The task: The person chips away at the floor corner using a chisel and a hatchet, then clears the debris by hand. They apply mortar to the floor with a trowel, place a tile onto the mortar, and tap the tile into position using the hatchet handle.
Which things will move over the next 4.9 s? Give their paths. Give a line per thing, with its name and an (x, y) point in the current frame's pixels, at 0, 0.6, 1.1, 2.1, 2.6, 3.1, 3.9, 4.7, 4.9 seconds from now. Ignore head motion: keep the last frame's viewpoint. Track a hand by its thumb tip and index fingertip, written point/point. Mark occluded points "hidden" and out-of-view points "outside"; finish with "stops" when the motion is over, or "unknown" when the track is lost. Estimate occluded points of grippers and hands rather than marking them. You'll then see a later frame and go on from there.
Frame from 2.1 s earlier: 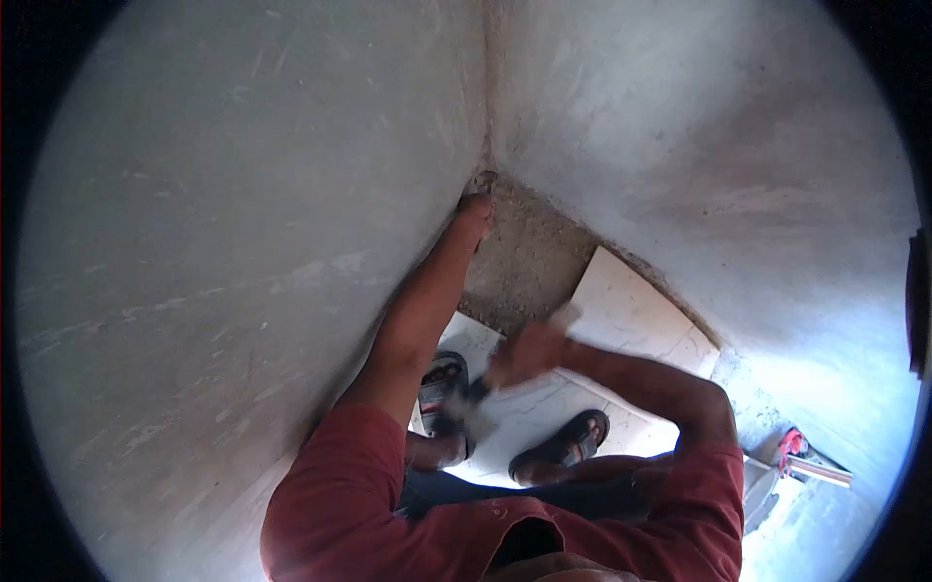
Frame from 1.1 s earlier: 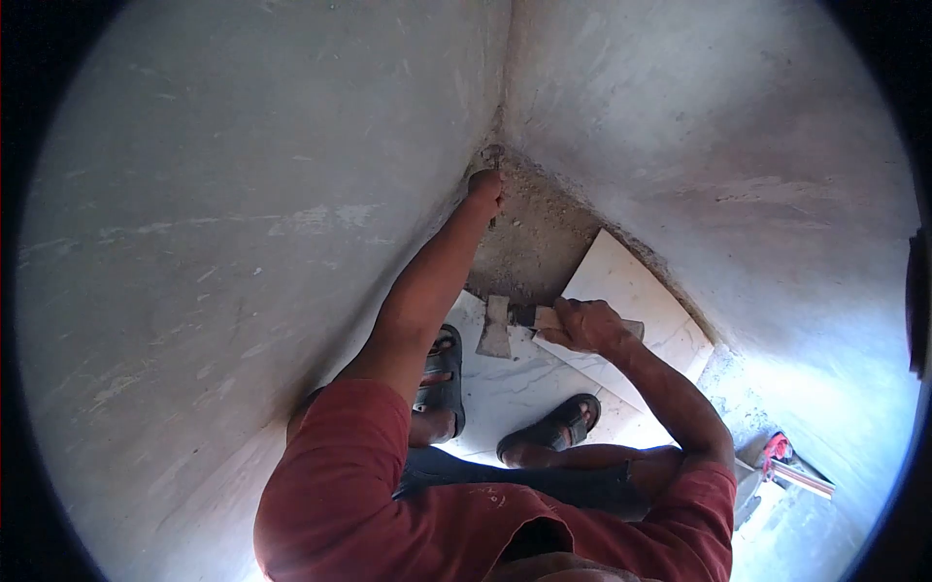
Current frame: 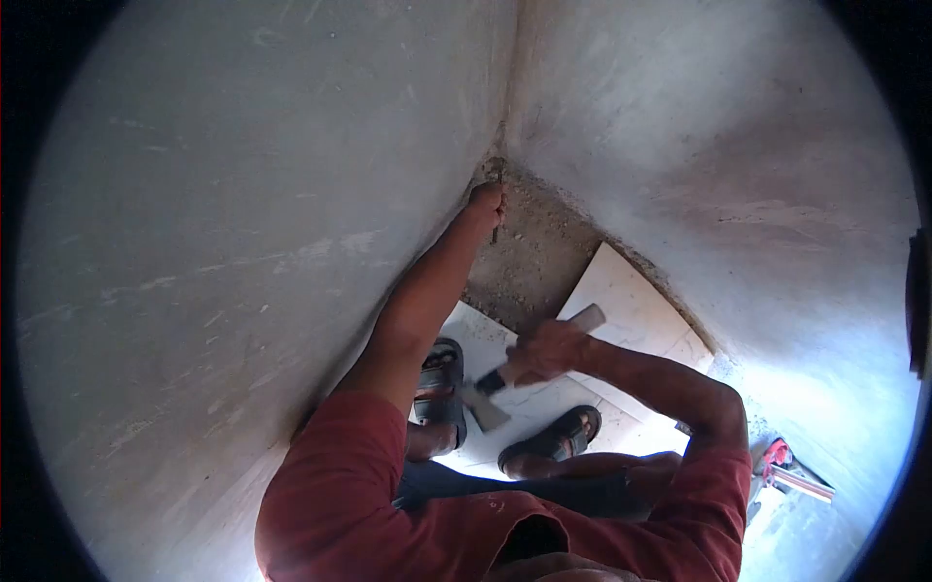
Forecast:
hatchet with wooden handle: (515, 370) (552, 256) (560, 287) (505, 348) (524, 349) (531, 317) (498, 361) (504, 372) (540, 265)
right hand: (525, 364)/(527, 343) (539, 287)/(551, 269) (554, 297)/(569, 272) (512, 361)/(513, 333) (528, 354)/(532, 330) (534, 331)/(545, 304) (502, 357)/(511, 336) (514, 329)/(521, 310) (532, 289)/(544, 270)

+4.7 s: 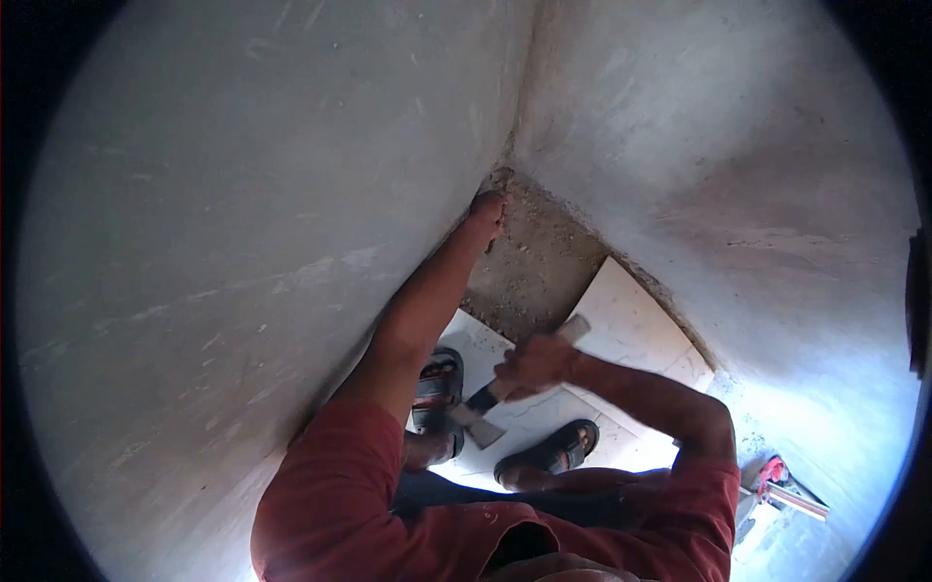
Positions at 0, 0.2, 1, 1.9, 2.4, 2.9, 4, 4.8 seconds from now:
hatchet with wooden handle: (504, 384) (545, 278) (547, 338) (545, 303) (541, 277) (531, 301) (537, 289) (546, 303)
right hand: (515, 342)/(523, 322) (536, 302)/(548, 283) (551, 353)/(564, 328) (542, 322)/(553, 296) (529, 314)/(541, 294) (524, 322)/(538, 301) (530, 318)/(543, 301) (539, 322)/(555, 300)

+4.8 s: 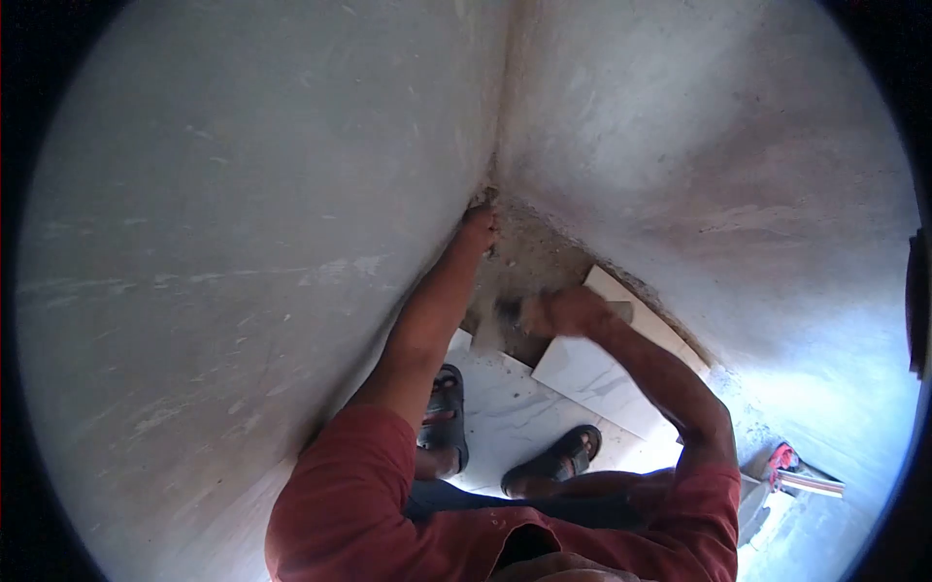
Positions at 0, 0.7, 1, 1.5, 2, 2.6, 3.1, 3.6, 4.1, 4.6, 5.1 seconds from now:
hatchet with wooden handle: (537, 310) (538, 279) (517, 371) (542, 281) (525, 335) (543, 274) (551, 350) (598, 352) (572, 348) (531, 326) (524, 326)
thin metal chisel: (491, 226) (489, 230) (487, 231) (487, 230) (485, 231) (489, 225) (486, 240) (509, 245) (509, 242) (497, 228) (490, 225)
left hand: (493, 206)/(493, 210) (495, 204)/(495, 207) (492, 212)/(493, 214) (491, 221)/(489, 211) (491, 210)/(493, 214) (488, 203)/(490, 207) (488, 217)/(491, 221) (504, 214)/(509, 217) (505, 212)/(511, 216) (499, 205)/(504, 210) (489, 193)/(495, 195)
right hand: (532, 327)/(546, 307) (533, 312)/(546, 290) (529, 355)/(534, 328) (538, 312)/(552, 293) (529, 350)/(539, 324) (539, 298)/(553, 281) (556, 369)/(562, 351) (595, 336)/(583, 337) (570, 338)/(561, 334) (533, 347)/(541, 324) (535, 325)/(539, 306)

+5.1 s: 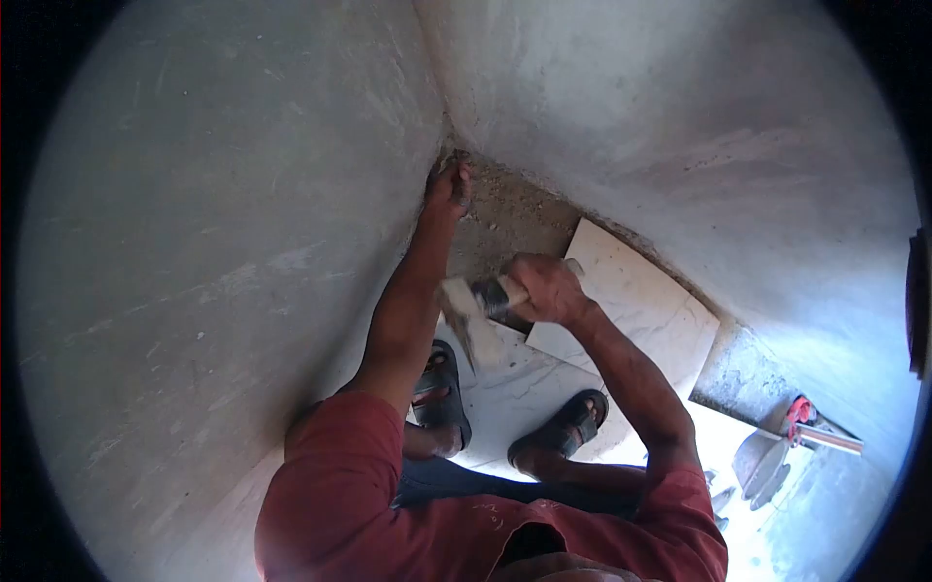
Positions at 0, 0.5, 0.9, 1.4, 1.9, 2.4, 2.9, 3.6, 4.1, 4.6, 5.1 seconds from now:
hatchet with wooden handle: (498, 294) (486, 296) (511, 278) (507, 279) (492, 306) (491, 275) (497, 280) (504, 251) (495, 296) (505, 279) (500, 246)
right hand: (510, 291)/(512, 271) (500, 287)/(500, 265) (521, 287)/(523, 268) (518, 286)/(517, 266) (510, 284)/(505, 267) (514, 279)/(507, 261) (524, 278)/(517, 259) (521, 264)/(518, 247) (517, 291)/(509, 271) (516, 266)/(515, 253) (516, 261)/(520, 246)

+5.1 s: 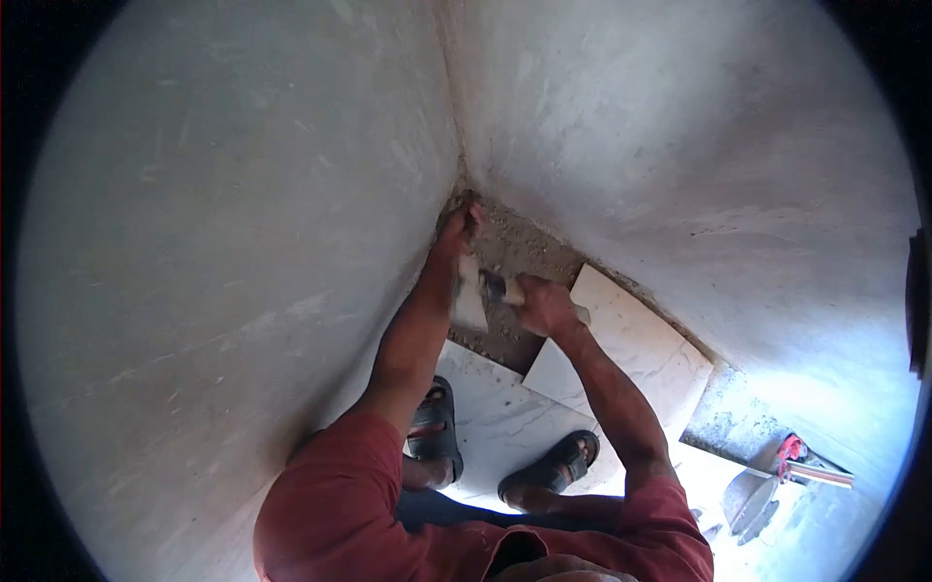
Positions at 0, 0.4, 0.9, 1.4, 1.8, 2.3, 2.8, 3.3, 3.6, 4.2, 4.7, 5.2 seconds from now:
hatchet with wooden handle: (505, 291) (525, 325) (535, 314) (499, 300) (493, 300) (527, 317) (504, 288) (535, 308) (528, 293) (511, 291) (549, 305) (590, 305)
thin metal chisel: (470, 223) (481, 236) (490, 232) (489, 224) (485, 225) (484, 216) (487, 214) (488, 211) (488, 213) (487, 213) (497, 220) (467, 231)
left hand: (469, 192)/(477, 196) (478, 209)/(483, 213) (477, 197)/(482, 204) (486, 196)/(486, 197) (479, 196)/(480, 196) (477, 192)/(478, 189) (483, 192)/(481, 187) (481, 190)/(482, 187) (480, 194)/(481, 191) (481, 190)/(486, 187) (481, 195)/(488, 194) (479, 236)/(461, 225)
right hand: (519, 307)/(524, 293) (532, 336)/(531, 316) (527, 328)/(537, 315) (491, 304)/(496, 302) (481, 304)/(483, 308) (485, 306)/(488, 306) (498, 289)/(499, 294) (497, 293)/(497, 295) (494, 286)/(494, 289) (489, 302)/(492, 301) (518, 321)/(521, 316) (557, 314)/(557, 319)

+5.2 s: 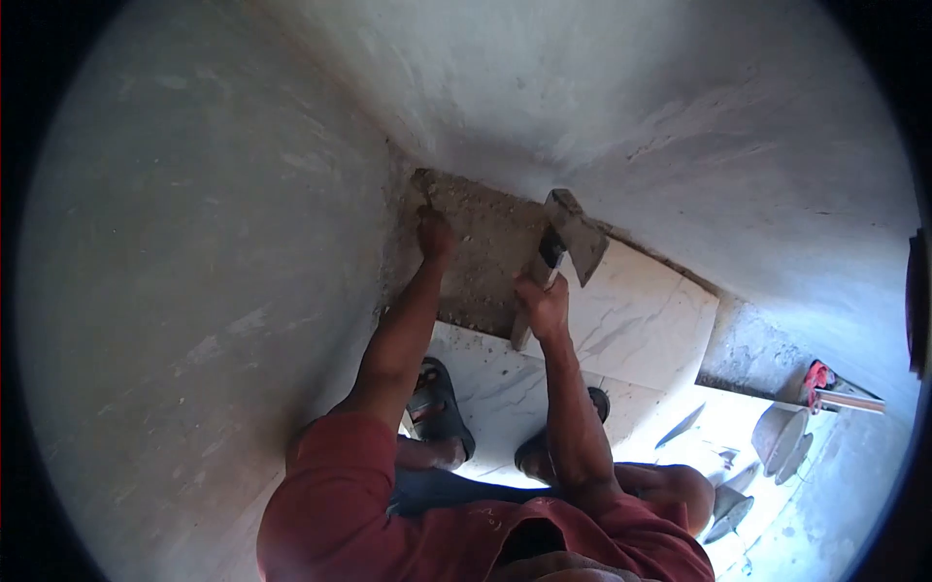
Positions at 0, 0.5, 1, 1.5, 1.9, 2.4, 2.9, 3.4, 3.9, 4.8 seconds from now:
hatchet with wooden handle: (552, 258) (537, 262) (517, 272) (471, 243) (474, 240) (495, 290) (466, 239) (496, 251) (525, 232) (582, 253)
thin metal chisel: (430, 208) (431, 196) (441, 188) (431, 187) (427, 184) (434, 187) (434, 186) (435, 183) hidden hidden
left hand: (442, 210)/(423, 202) (439, 194)/(447, 202) (431, 168)/(434, 169) (421, 161)/(428, 165) (424, 166)/(426, 168) (427, 170)/(435, 174) (427, 166)/(436, 167) (440, 173)/(441, 174) (441, 192)/(437, 189) (443, 206)/(426, 194)
right hand: (518, 274)/(520, 279) (508, 280)/(513, 287) (493, 284)/(498, 288) (453, 257)/(459, 254) (459, 260)/(465, 254) (447, 265)/(455, 254) (456, 243)/(461, 238) (475, 266)/(481, 262) (490, 254)/(497, 260) (532, 267)/(544, 272)

